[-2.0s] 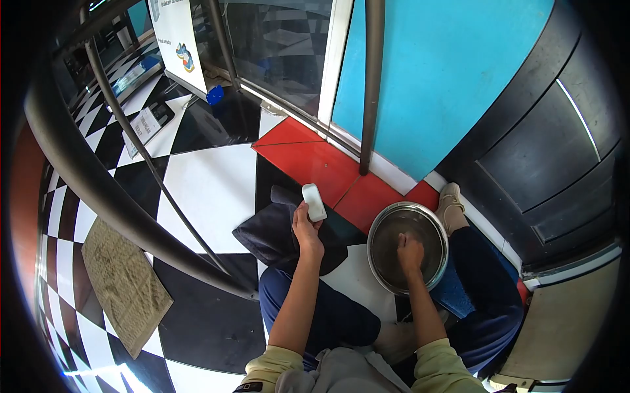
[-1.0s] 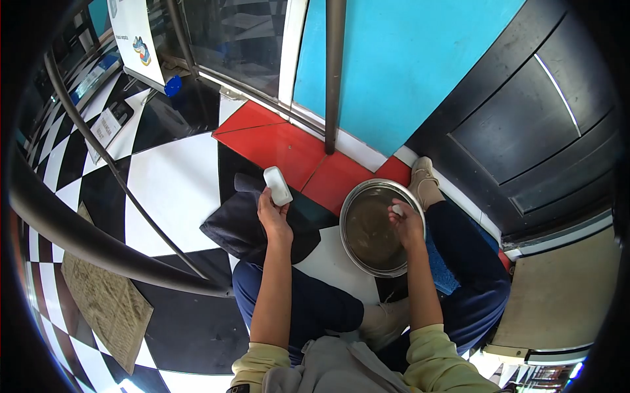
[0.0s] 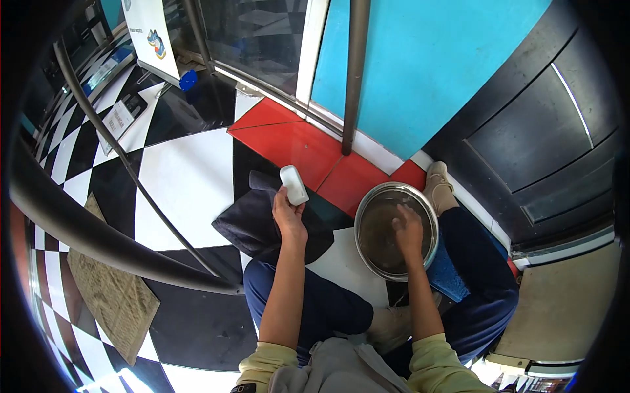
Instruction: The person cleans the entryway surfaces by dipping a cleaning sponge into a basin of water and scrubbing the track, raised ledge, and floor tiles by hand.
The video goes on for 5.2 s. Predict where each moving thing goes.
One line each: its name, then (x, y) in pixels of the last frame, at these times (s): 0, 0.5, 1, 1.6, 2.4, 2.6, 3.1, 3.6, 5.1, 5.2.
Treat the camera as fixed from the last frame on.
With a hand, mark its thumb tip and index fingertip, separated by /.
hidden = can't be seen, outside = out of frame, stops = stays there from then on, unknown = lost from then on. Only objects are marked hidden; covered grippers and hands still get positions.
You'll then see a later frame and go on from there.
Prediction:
large white sponge block: (293, 185) (273, 162) (261, 123) (261, 106) (261, 105) (263, 105) (267, 103) (265, 99) (271, 102) (265, 100)
left hand: (282, 188)/(288, 185) (262, 164)/(265, 157) (262, 124)/(250, 120) (259, 100)/(257, 105) (263, 100)/(251, 100) (264, 97)/(255, 101) (270, 101)/(256, 96) (277, 105)/(255, 90) (282, 109)/(263, 93) (276, 106)/(255, 94)
right hand: (398, 215)/(401, 206) (344, 216)/(343, 214) (286, 237)/(284, 224) stops

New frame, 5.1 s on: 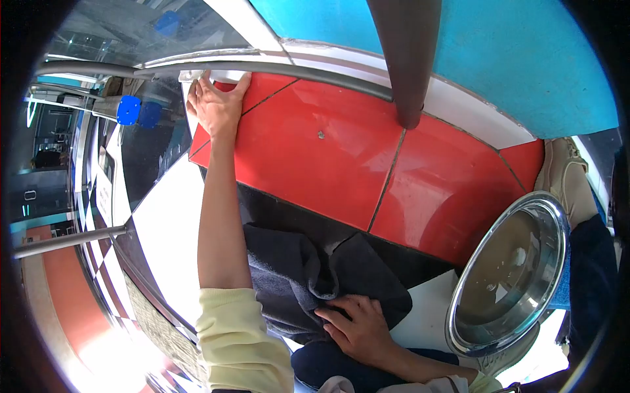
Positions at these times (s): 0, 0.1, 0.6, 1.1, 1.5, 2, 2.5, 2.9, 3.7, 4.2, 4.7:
large white sponge block: (225, 77) (216, 77) (223, 77) (223, 77) (222, 77) (215, 77) (210, 77) (208, 79) (203, 80) stops
left hand: (249, 77)/(205, 71) (238, 76)/(196, 79) (245, 76)/(200, 74) (244, 76)/(199, 73) (246, 77)/(203, 73) (240, 76)/(196, 74) (237, 76)/(194, 76) (233, 75)/(191, 78) (227, 76)/(183, 80) (228, 76)/(181, 85) (224, 80)/(185, 90)

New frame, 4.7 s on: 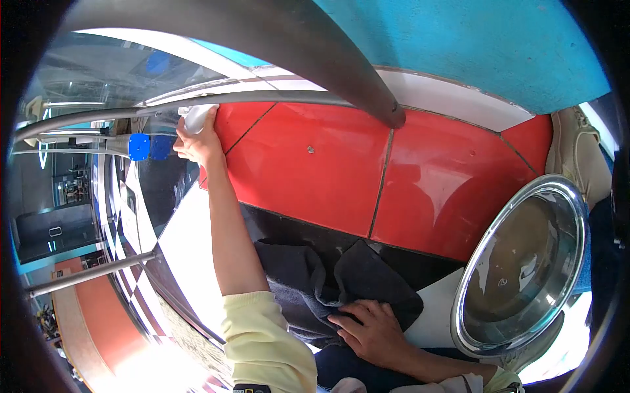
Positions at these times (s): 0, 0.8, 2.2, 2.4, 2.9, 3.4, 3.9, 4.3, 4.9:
left hand: (217, 109)/(184, 124) (221, 107)/(193, 116) (218, 106)/(196, 116) (218, 106)/(199, 112) (212, 108)/(195, 118) (214, 110)/(197, 119) (216, 108)/(202, 115) stops

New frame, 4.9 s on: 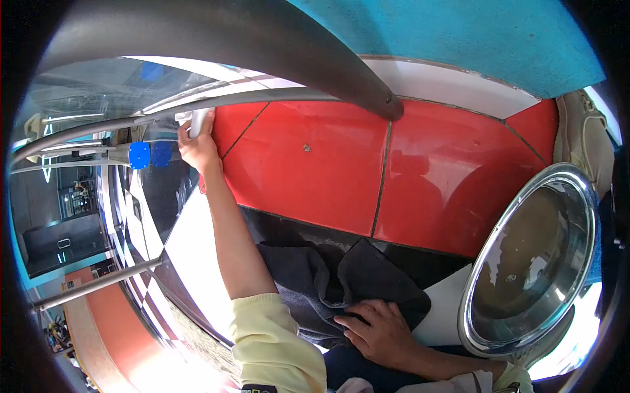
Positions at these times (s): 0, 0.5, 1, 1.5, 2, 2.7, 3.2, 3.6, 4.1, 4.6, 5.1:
large white sponge block: (197, 122) (200, 122) (193, 123) (196, 121) (193, 121) (221, 116) (208, 120) (246, 115) (249, 115) (251, 114) (241, 116)
left hand: (212, 113)/(197, 121) (213, 115)/(194, 122) (207, 118)/(190, 124) (210, 116)/(191, 118) (207, 116)/(185, 125) (237, 111)/(213, 118) (223, 115)/(201, 128) (265, 111)/(238, 119) (266, 113)/(238, 124) (265, 113)/(237, 125) (260, 111)/(233, 125)

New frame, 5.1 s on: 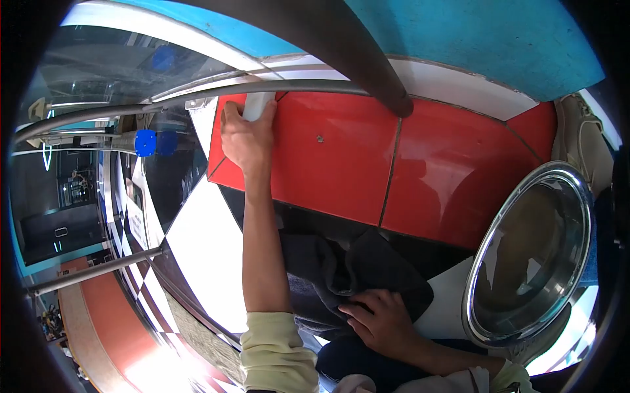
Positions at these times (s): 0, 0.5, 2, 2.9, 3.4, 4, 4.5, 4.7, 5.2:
large white sponge block: (257, 105) (267, 104) (209, 109) (244, 104) (254, 119) (253, 265) (251, 262) (244, 264) (240, 264)
left hand: (276, 102)/(248, 113) (283, 105)/(255, 111) (223, 104)/(201, 112) (262, 101)/(236, 111) (265, 117)/(247, 133) (220, 279)/(251, 241) (224, 273)/(249, 245) (219, 274)/(243, 246) (214, 275)/(238, 245)
right hand: (351, 323)/(344, 308) (350, 323)/(342, 309) (351, 323)/(342, 309) (351, 324)/(344, 308) (352, 323)/(344, 309) (540, 267)/(545, 247) (512, 309)/(515, 288) (516, 290)/(516, 272) (540, 239)/(540, 235)

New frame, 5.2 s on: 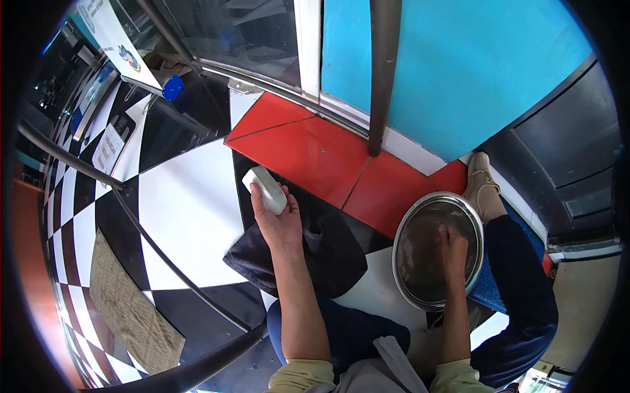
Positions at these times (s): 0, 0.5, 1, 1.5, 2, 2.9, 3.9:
small white sponge piece: hidden hidden hidden hidden (323, 150) (305, 112) hidden
right hand: (441, 231)/(441, 231) (447, 230)/(445, 234) (447, 234)/(445, 243) (451, 236)/(448, 240) (326, 148)/(325, 142) (300, 129)/(302, 113) (276, 127)/(282, 113)

